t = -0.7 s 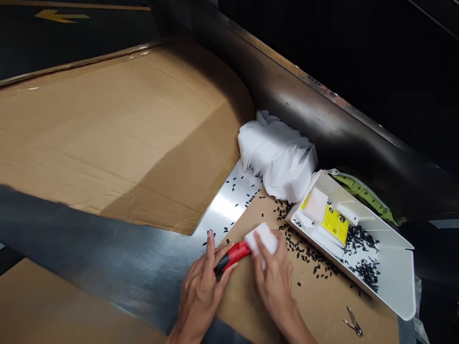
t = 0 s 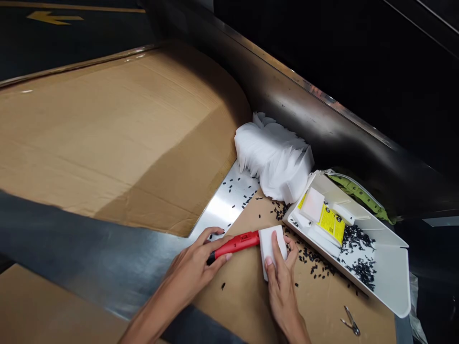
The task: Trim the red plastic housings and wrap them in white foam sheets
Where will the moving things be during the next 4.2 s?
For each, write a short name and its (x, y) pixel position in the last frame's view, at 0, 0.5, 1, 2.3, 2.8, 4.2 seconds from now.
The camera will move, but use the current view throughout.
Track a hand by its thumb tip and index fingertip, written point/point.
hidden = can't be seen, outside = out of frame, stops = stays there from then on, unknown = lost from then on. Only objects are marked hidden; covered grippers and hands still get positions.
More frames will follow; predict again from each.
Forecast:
red plastic housing with black grip: (237, 245) (237, 242) (237, 239) (236, 243) (238, 245) (244, 261)
white foam sponge block: (273, 249) (270, 225) (271, 227) (284, 262) (284, 259) (256, 250)
left hand: (229, 249)/(235, 238) (229, 248)/(233, 240) (228, 247)/(230, 236) (228, 250)/(229, 236) (232, 254)/(230, 242) (248, 279)/(242, 252)
right hand: (271, 258)/(274, 234) (262, 247)/(264, 222) (263, 246)/(267, 223) (288, 269)/(301, 244) (281, 271)/(286, 242) (255, 255)/(253, 230)

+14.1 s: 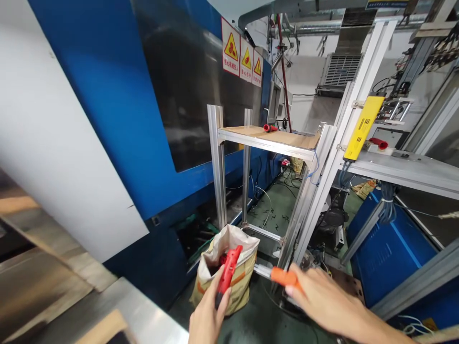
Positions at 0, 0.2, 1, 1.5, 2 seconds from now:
red plastic housing with black grip: (229, 270) (221, 283) (222, 288) (233, 286) (239, 283)
orange-handled trimming knife: (283, 277) (272, 316) outside (272, 327) (276, 286)
left hand: (228, 288)/(222, 269) (221, 283)/(219, 272) (222, 289)/(228, 277) (241, 296)/(233, 279) (237, 306)/(227, 282)
right hand: (289, 299)/(287, 292) (286, 327)/(282, 309) (280, 326)/(280, 316) (286, 321)/(285, 314) (286, 305)/(283, 293)

